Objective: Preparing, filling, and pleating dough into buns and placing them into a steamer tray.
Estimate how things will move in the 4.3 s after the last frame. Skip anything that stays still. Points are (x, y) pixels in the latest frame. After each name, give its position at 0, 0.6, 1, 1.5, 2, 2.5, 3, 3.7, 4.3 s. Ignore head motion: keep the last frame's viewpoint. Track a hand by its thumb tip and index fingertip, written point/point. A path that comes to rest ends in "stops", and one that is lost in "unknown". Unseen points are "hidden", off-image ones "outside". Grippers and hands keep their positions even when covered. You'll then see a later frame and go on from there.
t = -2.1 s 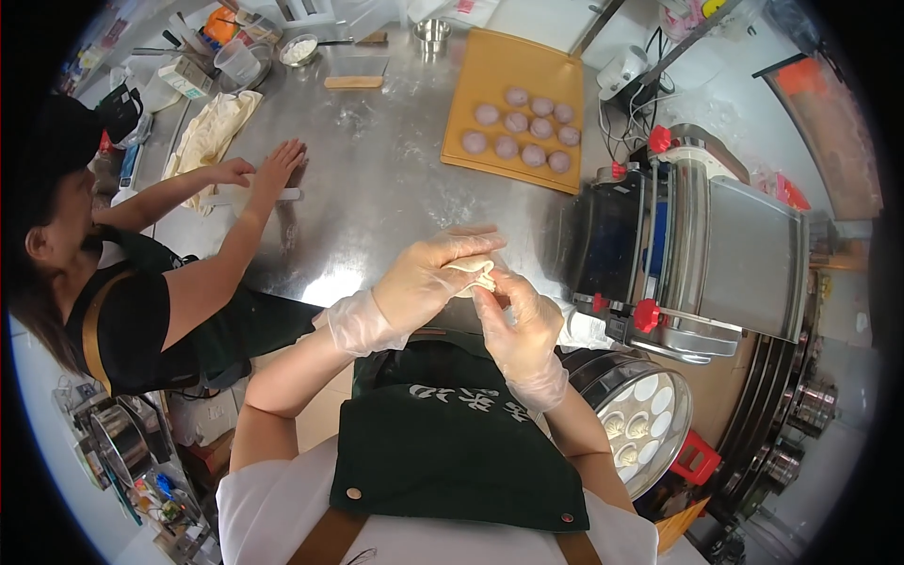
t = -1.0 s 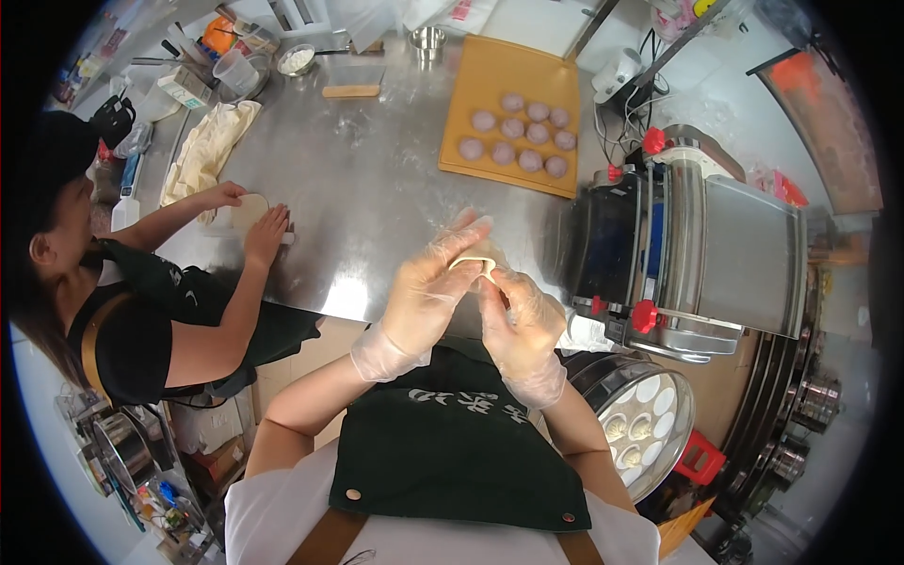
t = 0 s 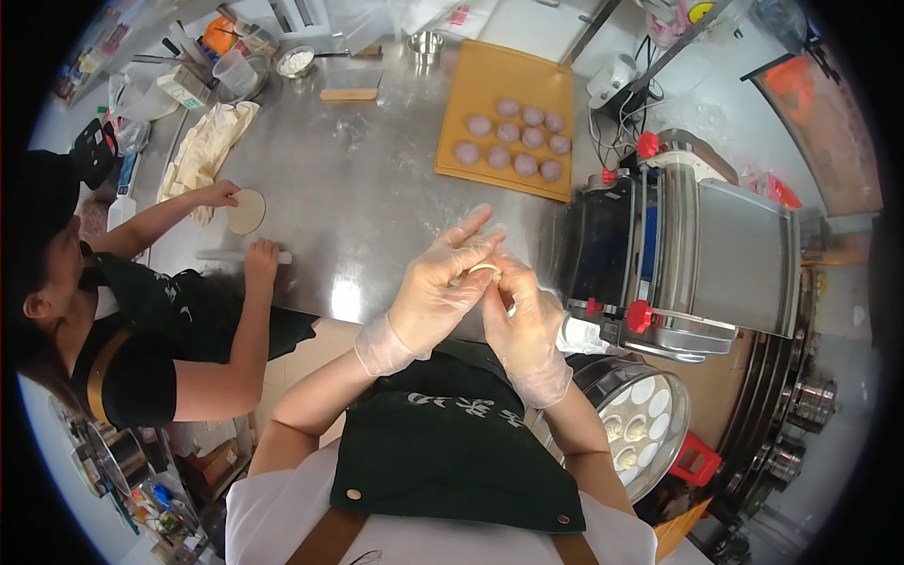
pleated white bun: (483, 271) (470, 269) (478, 273) (471, 308) (503, 322) (532, 300) (542, 290) (575, 291) (479, 314)
left hand: (488, 279)/(504, 236) (417, 246)/(481, 224) (442, 242)/(491, 241) (529, 234)/(539, 282) (523, 247)/(552, 319) (523, 241)/(571, 271) (517, 255)/(574, 259) (549, 286)/(591, 261) (454, 275)/(493, 286)
right hand: (488, 279)/(500, 266) (485, 288)/(496, 277) (495, 285)/(511, 270) (504, 333)/(491, 315) (526, 335)/(509, 321) (541, 322)/(558, 294) (546, 312)/(570, 284) (575, 308)/(597, 287) (464, 330)/(492, 286)

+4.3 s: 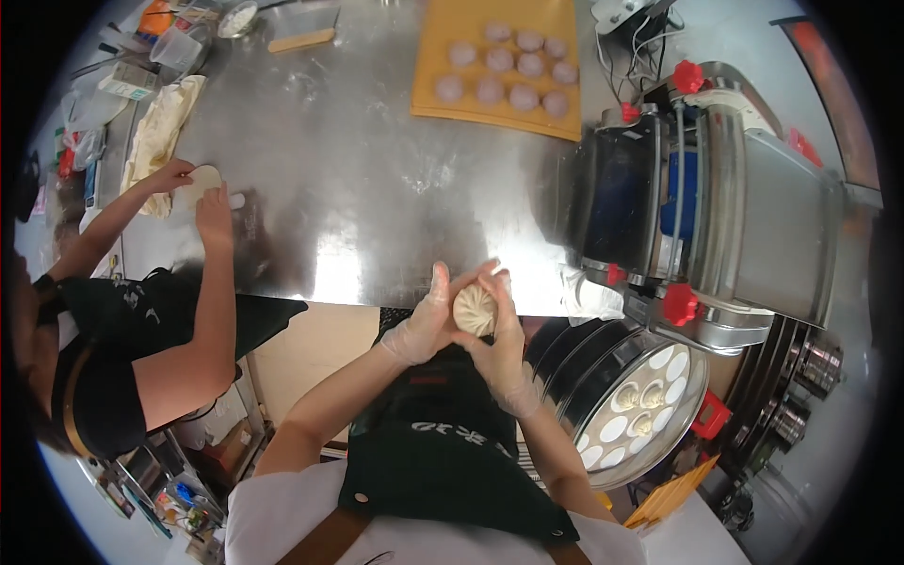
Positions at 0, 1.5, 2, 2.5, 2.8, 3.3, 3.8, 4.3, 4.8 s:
pleated white bun: (476, 309) (478, 241) (482, 245) (482, 247) (483, 246) (479, 250) (481, 237) (591, 382) (635, 431)
left hand: (438, 265)/(493, 270) (455, 251)/(457, 213) (457, 252)/(467, 217) (464, 242)/(469, 216) (467, 247)/(473, 218) (430, 244)/(425, 214) (436, 238)/(432, 215) (605, 364)/(608, 369) (653, 402)/(645, 396)
right hand: (458, 332)/(491, 275) (509, 252)/(509, 220) (509, 254)/(507, 220) (509, 256)/(504, 225) (510, 255)/(502, 219) (495, 268)/(517, 248) (482, 245)/(487, 236) (592, 387)/(621, 374) (638, 434)/(650, 432)

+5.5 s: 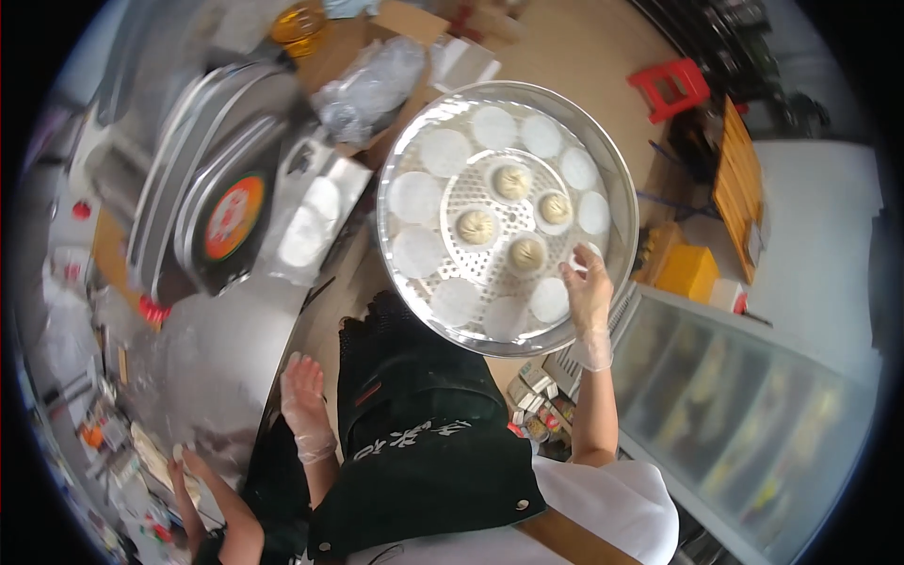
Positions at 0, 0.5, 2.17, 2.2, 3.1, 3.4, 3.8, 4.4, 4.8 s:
left hand: (281, 374)/(294, 355) (225, 443)/(226, 427) (117, 428)/(113, 429) (119, 429)/(115, 430) (143, 390)/(116, 370) (132, 398)/(118, 389) (139, 402)/(132, 396) (148, 402)/(133, 391) (156, 398)/(132, 383)
right hand: (555, 270)/(575, 247) (264, 439)/(234, 406) (94, 451)/(96, 403) (95, 454)/(98, 403) (132, 410)/(121, 382) (148, 392)/(130, 372) (157, 400)/(145, 379) (152, 395)/(140, 375) (161, 397)/(146, 376)

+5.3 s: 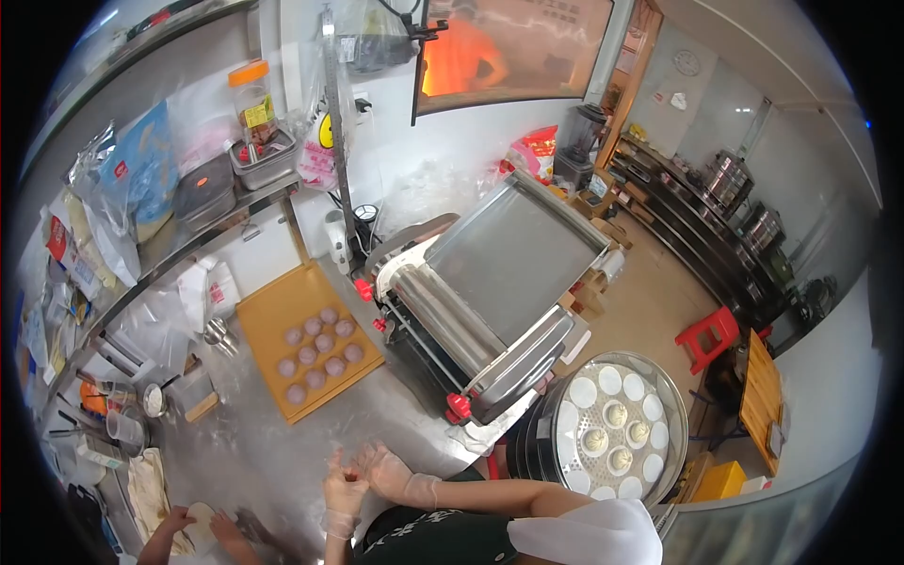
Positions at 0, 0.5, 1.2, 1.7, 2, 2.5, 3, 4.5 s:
round dough wrapper: (199, 525) (199, 525) (199, 525) (199, 525) (199, 525) (199, 525) (223, 467) (268, 452)
left hand: (365, 475)/(339, 448) (358, 473)/(333, 451) (335, 499)/(323, 486) (334, 524)/(330, 515) (334, 528)/(331, 518) (328, 533)/(324, 523) (300, 549)/(296, 542) (254, 452)/(261, 430)
right hand: (364, 475)/(357, 458) (358, 477)/(350, 457) (375, 485)/(372, 468) (408, 494)/(404, 477) (410, 496)/(402, 480) (336, 479)/(337, 468) (238, 446)/(240, 436) (275, 427)/(270, 416)

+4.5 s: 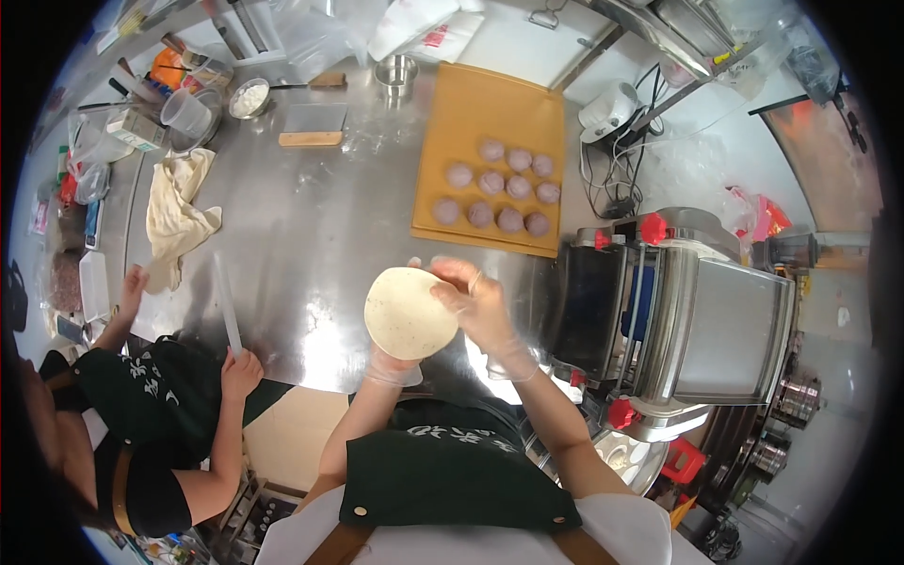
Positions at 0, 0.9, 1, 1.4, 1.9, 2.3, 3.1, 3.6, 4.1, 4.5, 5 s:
round dough wrapper: (410, 312) (434, 287) (438, 297) (429, 382) (439, 415) (461, 419) (462, 421) (477, 412) stops
purple filling ball: (537, 223) (519, 248) (476, 290) (445, 354) (444, 369) (459, 383) (462, 398) (475, 398) stops
left hand: (379, 290)/(412, 266) (405, 262)/(440, 247) (415, 268)/(453, 253) (429, 349)/(455, 319) (424, 372)/(455, 345) (490, 412)/(489, 374) (466, 422)/(475, 378) (478, 440)/(496, 382) (499, 440)/(494, 388) (501, 443)/(496, 387) (504, 436)/(502, 390)
right hand: (443, 285)/(444, 263) (508, 262)/(525, 229) (474, 309)/(491, 265) (435, 402)/(465, 332) (481, 418)/(497, 380) (489, 419)/(501, 420) (497, 427)/(511, 422) (507, 424)/(520, 417) (508, 433)/(519, 425) (510, 428)/(521, 415) (512, 424)/(525, 414)

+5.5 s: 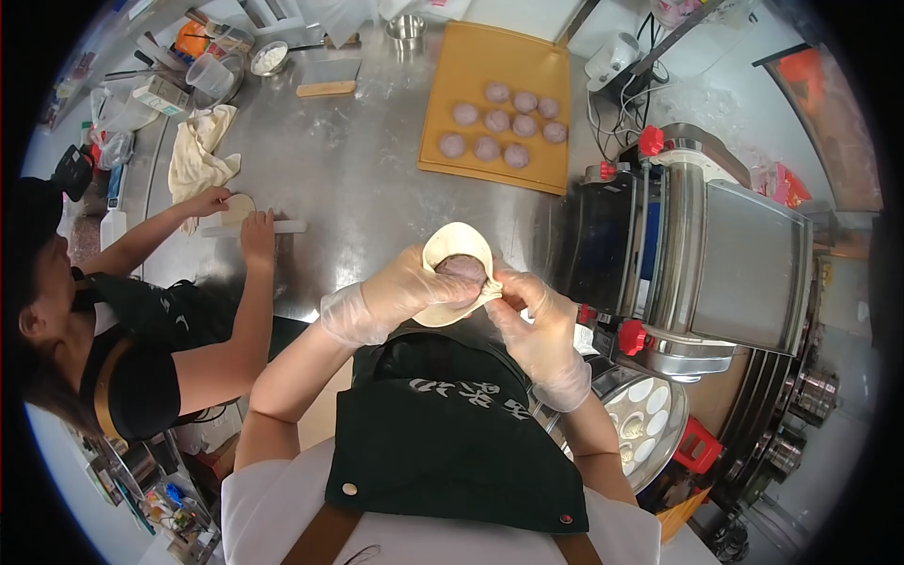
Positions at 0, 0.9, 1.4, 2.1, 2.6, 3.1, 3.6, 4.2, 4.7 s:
round dough wrapper: (456, 274) (463, 269) (467, 278) (451, 265) (454, 276) (461, 279) (455, 272) (460, 285) (472, 287)
left hand: (481, 292)/(489, 263) (477, 271)/(490, 250) (473, 280)/(496, 252) (451, 256)/(478, 233) (467, 283)/(480, 251) (470, 277)/(491, 258) (465, 276)/(475, 241) (467, 280)/(487, 248) (473, 289)/(493, 242)
right hand: (488, 300)/(497, 273) (481, 297)/(497, 272) (481, 299)/(496, 277) (482, 300)/(493, 283) (474, 308)/(490, 285) (471, 304)/(488, 280) (474, 301)/(487, 284) stops

